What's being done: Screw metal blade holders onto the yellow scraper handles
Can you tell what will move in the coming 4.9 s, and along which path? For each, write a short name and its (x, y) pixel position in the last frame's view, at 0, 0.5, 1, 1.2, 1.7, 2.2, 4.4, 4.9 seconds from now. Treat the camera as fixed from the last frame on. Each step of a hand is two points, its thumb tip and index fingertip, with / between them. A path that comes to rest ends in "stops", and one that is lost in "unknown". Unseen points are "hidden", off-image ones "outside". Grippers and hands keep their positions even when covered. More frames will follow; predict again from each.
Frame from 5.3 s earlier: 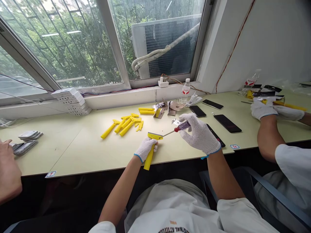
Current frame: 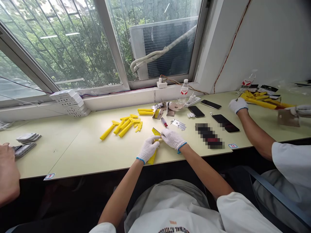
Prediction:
left hand: (158, 143)/(162, 138) (160, 142)/(161, 139) (160, 143)/(161, 139) (160, 144)/(162, 140) (159, 144)/(161, 139) (157, 145)/(160, 135) (161, 140)/(158, 131) (161, 140)/(158, 132)

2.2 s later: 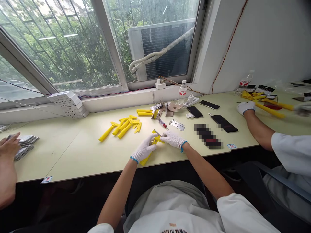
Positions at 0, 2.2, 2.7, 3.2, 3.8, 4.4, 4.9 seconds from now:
left hand: (156, 146)/(159, 136) (160, 141)/(157, 132) stops

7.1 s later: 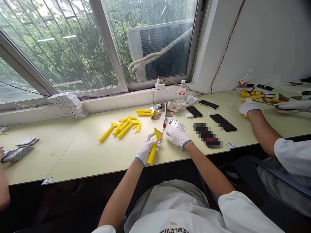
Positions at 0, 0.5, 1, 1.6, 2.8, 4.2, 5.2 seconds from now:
right hand: (162, 134)/(163, 130) (163, 133)/(164, 128) (162, 133)/(163, 132) (163, 134)/(161, 134) (161, 136)/(161, 135) (162, 134)/(162, 135) (159, 139)/(159, 135)

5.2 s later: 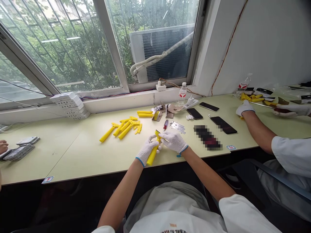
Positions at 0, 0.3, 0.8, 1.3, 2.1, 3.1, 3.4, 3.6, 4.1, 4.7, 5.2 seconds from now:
screwdriver with red and purple handle: (165, 128) (165, 128) (165, 128) (165, 128) (165, 128) (165, 131) (169, 128) (173, 125) (180, 123) (185, 123) (186, 125)
right hand: (160, 140)/(160, 136) (160, 141)/(160, 137) (162, 141)/(160, 139) (162, 139)/(161, 138) (162, 140)/(163, 135) (166, 135)/(169, 133) unknown

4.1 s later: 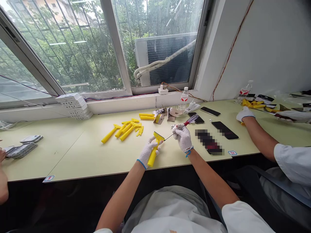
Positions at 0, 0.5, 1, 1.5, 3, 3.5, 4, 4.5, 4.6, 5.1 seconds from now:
screwdriver with red and purple handle: (182, 126) (187, 126) (188, 128) (188, 130) (180, 131) (179, 132) (178, 132) (176, 130) (176, 129) (179, 130)

